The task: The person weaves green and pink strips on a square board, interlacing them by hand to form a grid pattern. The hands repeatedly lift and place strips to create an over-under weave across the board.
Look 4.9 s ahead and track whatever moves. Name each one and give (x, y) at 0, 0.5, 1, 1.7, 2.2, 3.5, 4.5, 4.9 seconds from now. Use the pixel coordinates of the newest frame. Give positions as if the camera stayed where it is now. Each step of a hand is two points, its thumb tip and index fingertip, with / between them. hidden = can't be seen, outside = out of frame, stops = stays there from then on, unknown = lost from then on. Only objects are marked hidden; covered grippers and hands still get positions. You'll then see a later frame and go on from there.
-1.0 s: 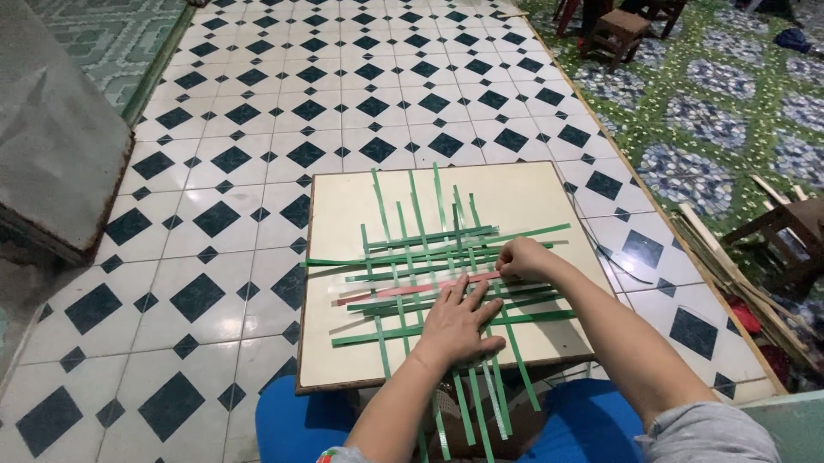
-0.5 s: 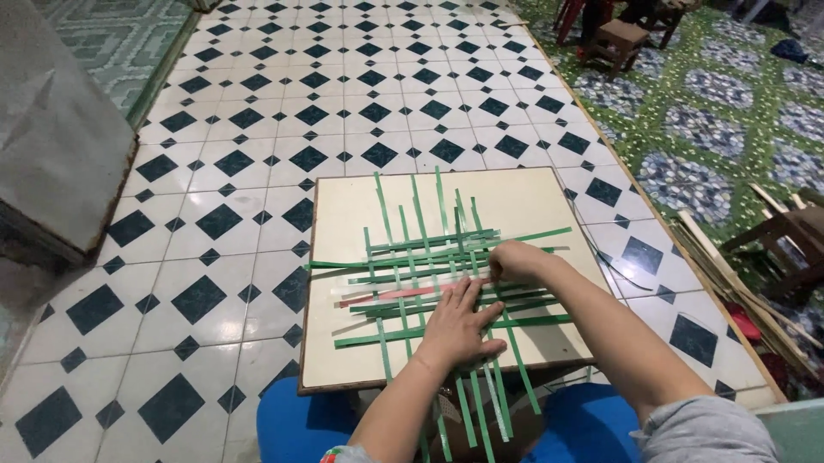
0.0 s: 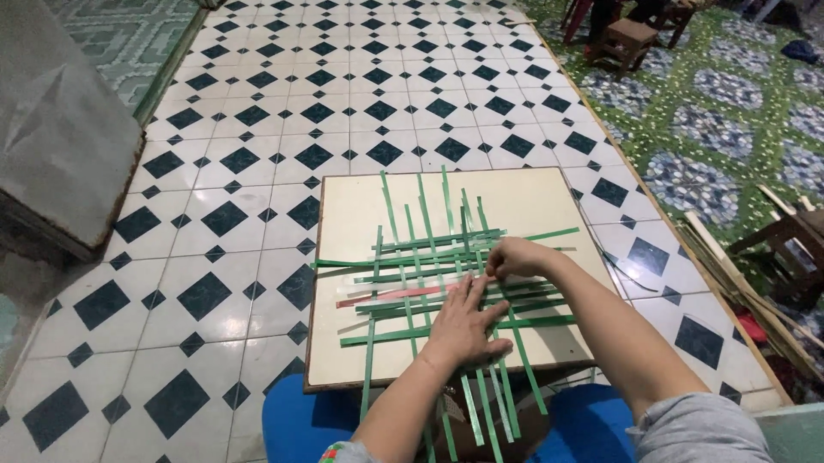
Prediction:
left hand: (516, 345)/(507, 306) (492, 282)/(483, 277) (493, 278)/(486, 284) (490, 278)/(489, 277) (486, 279)/(490, 281) (482, 282)/(482, 271) (367, 384)/(353, 372) (385, 380)/(376, 359)
right hand: (496, 280)/(489, 278) (505, 323)/(509, 305) (499, 334)/(497, 312) stops

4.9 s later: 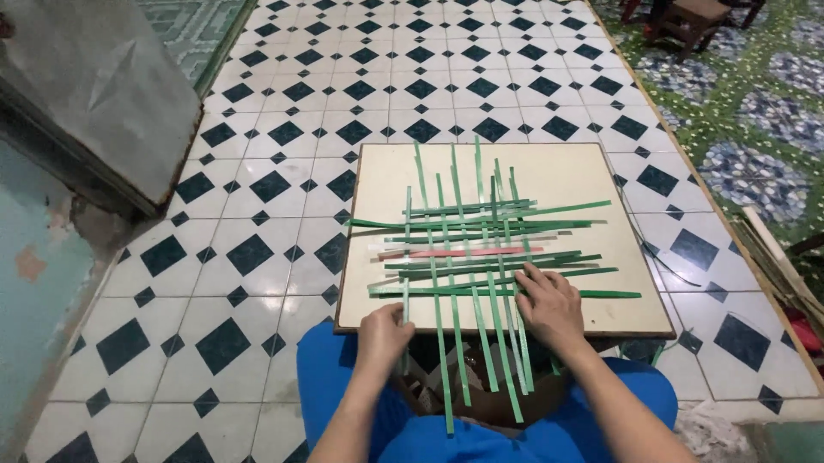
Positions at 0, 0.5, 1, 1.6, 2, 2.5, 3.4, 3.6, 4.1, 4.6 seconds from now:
pale green strip: (407, 274) (421, 274) (429, 275) (422, 263) (425, 270) (422, 261) (421, 270) stops
left hand: (407, 326)/(400, 308) (424, 326)/(418, 308) (433, 323)/(423, 310) (433, 267)/(426, 248) (454, 253)/(428, 225) (447, 307)/(435, 264) (414, 282)/(428, 222) (417, 283)/(426, 226) (425, 279)/(433, 226) (437, 277)/(435, 215)
right hand: (519, 294)/(517, 276) (520, 296)/(518, 277) (519, 295)/(515, 277) (528, 243)/(528, 228) (502, 232)/(515, 209) stops

